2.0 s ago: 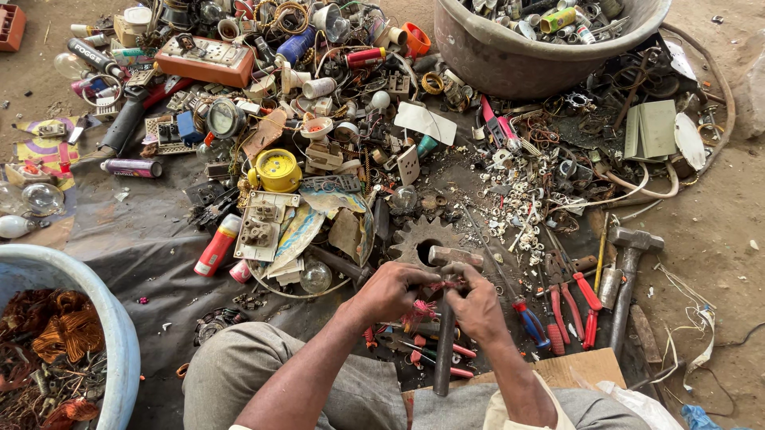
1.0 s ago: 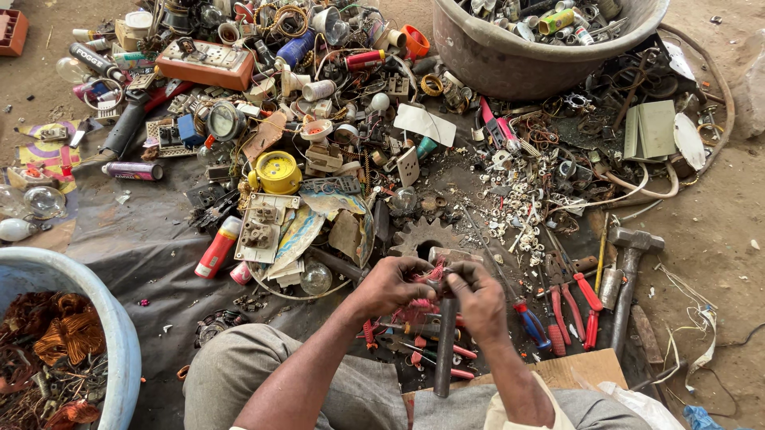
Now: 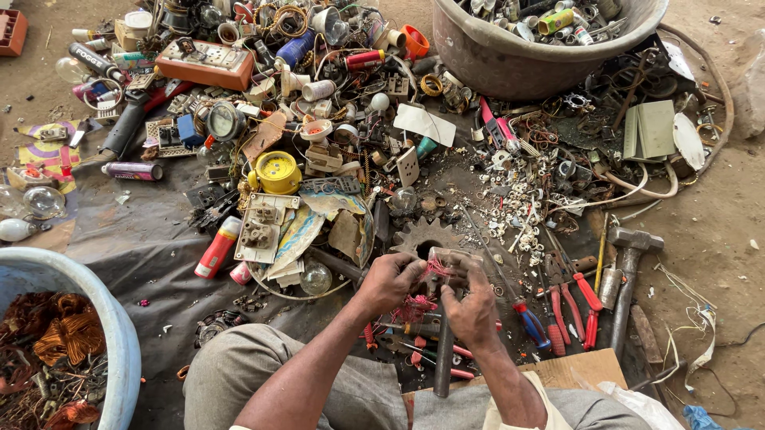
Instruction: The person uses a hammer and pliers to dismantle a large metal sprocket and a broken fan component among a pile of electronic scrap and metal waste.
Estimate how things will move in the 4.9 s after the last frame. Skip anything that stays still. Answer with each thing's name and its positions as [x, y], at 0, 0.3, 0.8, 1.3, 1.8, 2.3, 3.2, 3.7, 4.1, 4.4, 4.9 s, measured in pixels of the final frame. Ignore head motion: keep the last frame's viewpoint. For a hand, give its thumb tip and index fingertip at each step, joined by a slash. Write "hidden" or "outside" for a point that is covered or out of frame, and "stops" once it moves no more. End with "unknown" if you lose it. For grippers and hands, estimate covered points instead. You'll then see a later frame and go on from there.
tangled red wire bundle: [430, 284] [432, 284] [423, 311] [424, 287] [429, 282] [423, 310] [411, 293] [443, 267] [422, 263] [451, 282] [392, 266]
left hand: [423, 264]/[423, 272] [431, 278]/[427, 263] [427, 283]/[430, 276] [415, 265]/[413, 262] [416, 267]/[418, 264] [430, 274]/[433, 274] [403, 243]/[411, 247] [433, 274]/[434, 262] [430, 273]/[432, 273] [438, 287]/[429, 275] [403, 259]/[405, 245]
right hand: [447, 285]/[449, 261] [443, 282]/[445, 270] [443, 280]/[440, 276] [446, 279]/[448, 277] [456, 278]/[458, 260] [435, 282]/[435, 279] [437, 297]/[432, 270] [437, 290]/[437, 279] [440, 294]/[448, 250] [440, 283]/[448, 273] [429, 307]/[423, 269]

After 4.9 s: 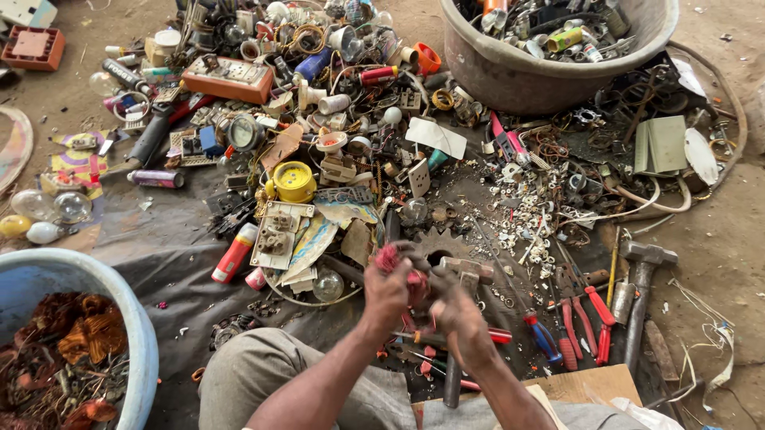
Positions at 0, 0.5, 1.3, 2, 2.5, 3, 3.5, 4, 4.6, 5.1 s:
tangled red wire bundle: [402, 270] [461, 306] [433, 301] [446, 309] [455, 314] [620, 106] hidden hidden hidden hidden
beige rectangular switch plate: [279, 234] [279, 234] [279, 234] [279, 234] [279, 234] [279, 234] [287, 228] [264, 156] [252, 172] [252, 172]
metal hoop with torn colorful covering: [327, 244] [327, 244] [327, 244] [327, 244] [327, 244] [327, 244] [327, 244] [327, 244] [349, 204] [405, 183]
left hand: [412, 263]/[415, 250] [453, 324]/[447, 268] [419, 277]/[425, 269] [427, 283]/[454, 295] [449, 287]/[436, 291] [310, 212]/[287, 204] [291, 238]/[273, 228] [277, 175]/[252, 166] [297, 195]/[292, 208] [367, 163]/[362, 183]
right hand: [437, 311]/[432, 274] [450, 293]/[445, 280] [471, 304]/[441, 279] [440, 296]/[442, 301] [457, 293]/[450, 299] [592, 220]/[598, 205] [455, 348]/[461, 326] [452, 331]/[457, 311] [452, 338]/[456, 316] [452, 340]/[456, 315]

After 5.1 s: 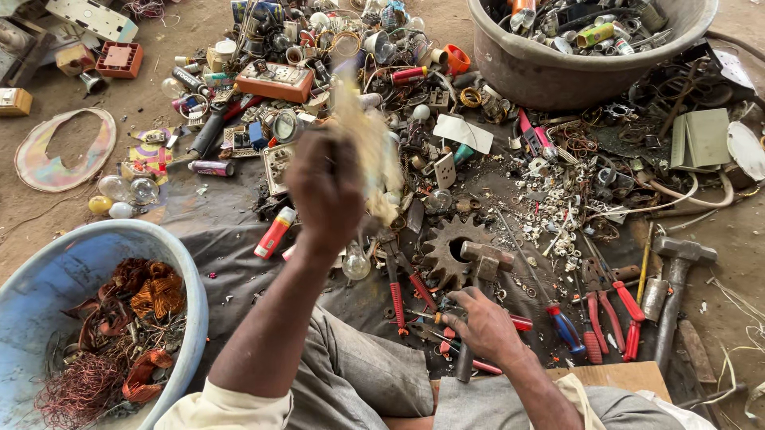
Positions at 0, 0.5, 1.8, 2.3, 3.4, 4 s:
small hammer with dark handle: [476, 307] [476, 307] [490, 292] [512, 282] [508, 288] [508, 288]
metal hoop with torn colorful covering: [365, 149] [328, 157] [386, 217] [375, 209] [394, 214] [405, 221]
pliers with red and black handles: [454, 348] [454, 348] [454, 348] [454, 348] [443, 343] [466, 272]
left hand: [346, 139]/[343, 157] [297, 136]/[303, 141] [350, 226]/[356, 217] [338, 215]/[350, 210] [371, 216]/[378, 214] [381, 239]/[384, 222]
right hand: [445, 319]/[452, 297] [444, 316]/[451, 293] [476, 317]/[493, 306] [506, 297]/[527, 284] [443, 338]/[455, 335] [455, 308]/[456, 293]

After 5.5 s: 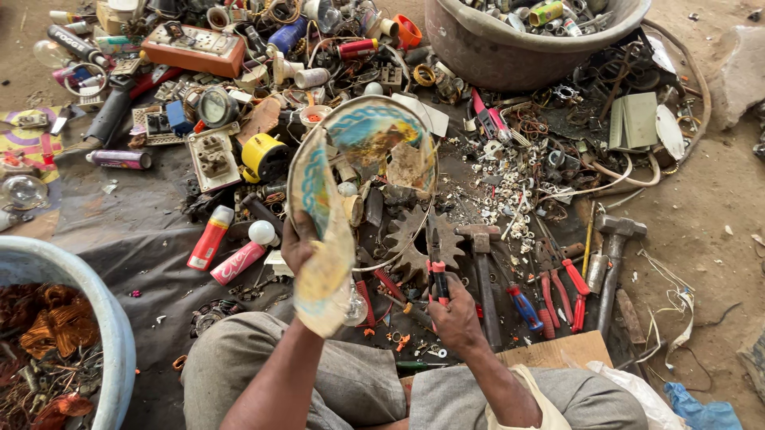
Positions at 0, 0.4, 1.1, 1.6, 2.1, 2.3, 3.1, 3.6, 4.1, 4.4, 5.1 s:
metal hoop with torn colorful covering: [361, 185] [374, 199] [419, 196] [416, 221] [420, 228] [431, 219] [370, 227] [355, 202] [358, 214] [370, 222] [382, 219]
pliers with red and black handles: [436, 268] [443, 277] [472, 263] [460, 280] [465, 265] [467, 259] [430, 293] [521, 128] [495, 198] [428, 270] [417, 257]
left hand: [309, 218]/[325, 211] [336, 209]/[347, 200] [324, 229]/[306, 210] [427, 276]/[431, 276] [416, 267]/[419, 274] [395, 247]/[396, 249] [315, 204]/[326, 213] [318, 200]/[326, 206] [328, 206]/[324, 186] [354, 224]/[350, 211] [373, 246]/[367, 228]
right hand: [434, 301]/[431, 297] [443, 323]/[447, 309] [466, 311]/[472, 297] [464, 327]/[466, 313] [465, 292]/[464, 270] [462, 291]/[459, 275] [433, 338]/[420, 324] [529, 156]/[516, 142] [494, 231]/[485, 227] [439, 315]/[421, 286] [427, 306]/[405, 276]

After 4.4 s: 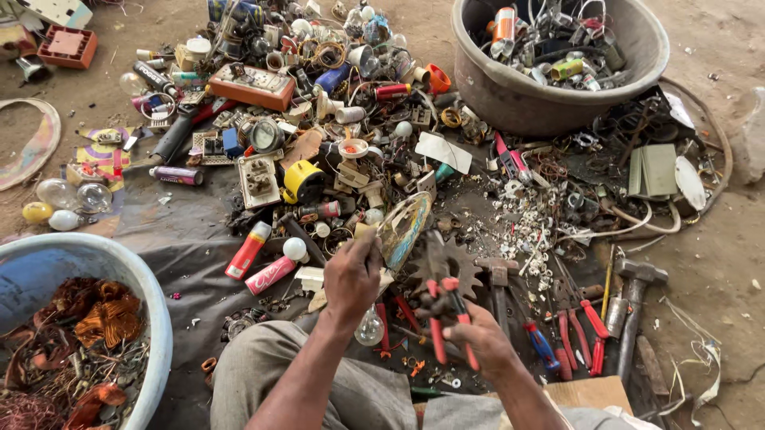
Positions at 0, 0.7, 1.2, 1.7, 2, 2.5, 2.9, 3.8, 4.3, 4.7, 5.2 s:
metal hoop with torn colorful covering: [392, 241] [403, 238] [416, 266] [429, 270] [429, 269] [417, 244] [409, 240] [336, 238] [371, 243] stops
pliers with red and black handles: [443, 290] [434, 276] [490, 304] [494, 315] [491, 314] [460, 292] [443, 288] [422, 337] [455, 301] [553, 123] [504, 208]
left hand: [378, 242]/[374, 230] [394, 262]/[389, 245] [437, 303]/[441, 275] [454, 319]/[457, 290] [450, 318]/[456, 289] [413, 279]/[414, 252] [395, 251]/[399, 249] [335, 218]/[340, 210] [339, 210]/[336, 202] [346, 212]/[346, 210] [355, 222]/[353, 216]
right hand: [452, 333]/[436, 304] [441, 322]/[422, 293] [489, 352]/[478, 334] [492, 361]/[491, 346] [486, 358]/[484, 349] [455, 330]/[451, 324] [446, 321]/[446, 311] [433, 349]/[431, 325] [455, 342]/[451, 333] [531, 173]/[530, 162] [495, 248]/[486, 225]

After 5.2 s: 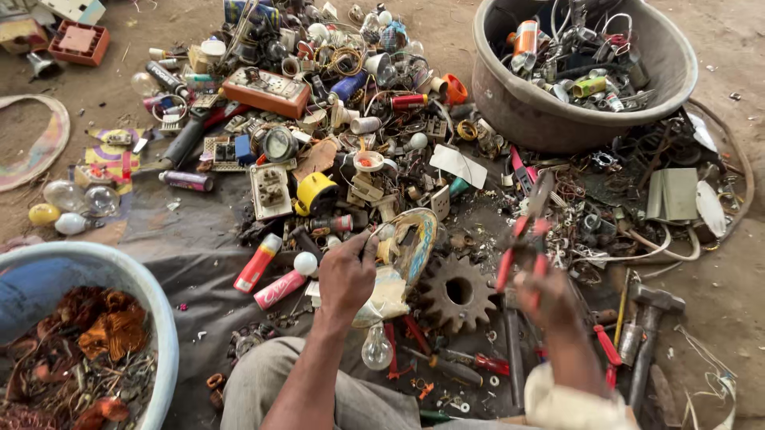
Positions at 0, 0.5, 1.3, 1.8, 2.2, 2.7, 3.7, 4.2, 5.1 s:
metal hoop with torn colorful covering: [392, 263] [418, 282] [420, 260] [424, 261] [427, 257] [422, 253] [342, 217] [353, 238] [364, 226]
pliers with red and black handles: [528, 233] [485, 339] [518, 252] [514, 256] [511, 282] [491, 336] outside [444, 388] [536, 191]
left hand: [374, 243]/[371, 236] [435, 305]/[434, 293] [424, 285]/[420, 273] [425, 289]/[422, 273] [427, 296]/[427, 281] [399, 294]/[406, 278] [304, 222]/[329, 228] [297, 219]/[328, 232] [317, 221]/[348, 236]
right hand: [517, 274]/[508, 249] [481, 374]/[477, 337] [525, 271]/[514, 249] [529, 265]/[527, 256] [516, 297]/[512, 297] [486, 363]/[478, 347] [420, 429]/[417, 418] outside/[442, 417] [531, 213]/[519, 194]

